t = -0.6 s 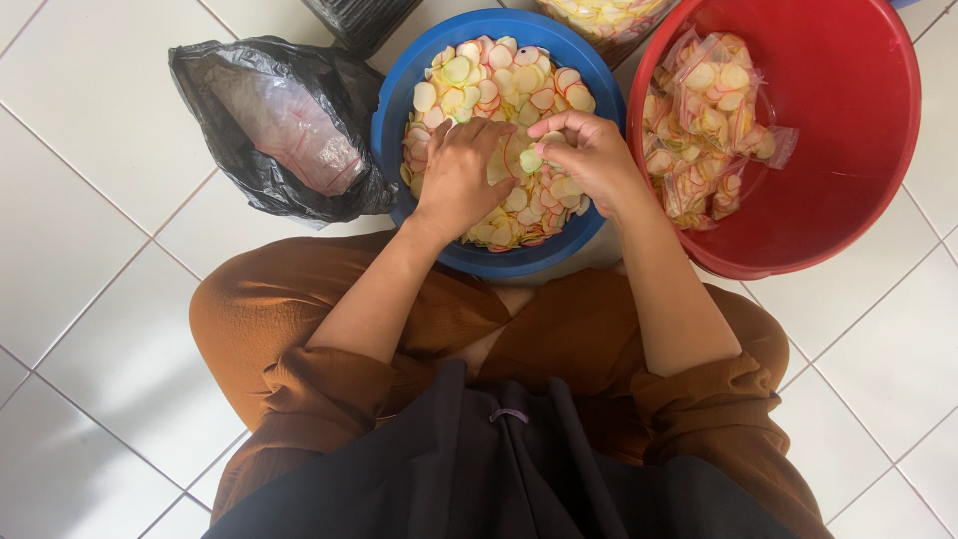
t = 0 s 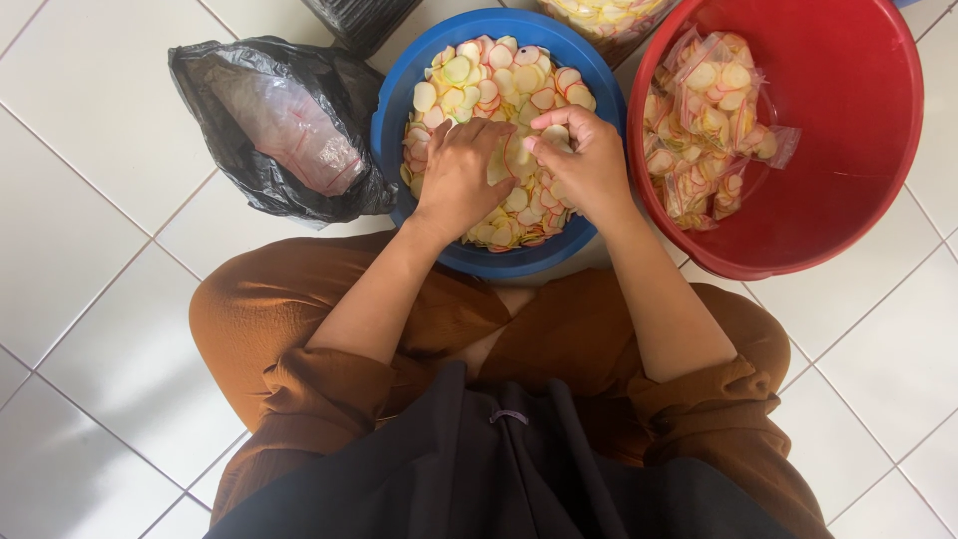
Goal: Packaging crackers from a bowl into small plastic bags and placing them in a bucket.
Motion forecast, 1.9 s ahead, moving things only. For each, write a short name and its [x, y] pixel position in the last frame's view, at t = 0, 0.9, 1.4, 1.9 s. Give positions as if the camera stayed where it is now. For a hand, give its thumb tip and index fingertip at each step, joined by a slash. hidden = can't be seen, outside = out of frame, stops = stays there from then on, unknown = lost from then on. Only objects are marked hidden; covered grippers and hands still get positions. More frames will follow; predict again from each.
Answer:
small clear plastic bag: [509, 153] [510, 149] [493, 139] [492, 145]
left hand: [510, 186]/[511, 129] [509, 182]/[509, 127] [513, 157]/[489, 117] [499, 161]/[487, 120]
right hand: [531, 148]/[531, 127] [554, 137]/[539, 115] [538, 218]/[539, 176] [540, 162]/[542, 139]

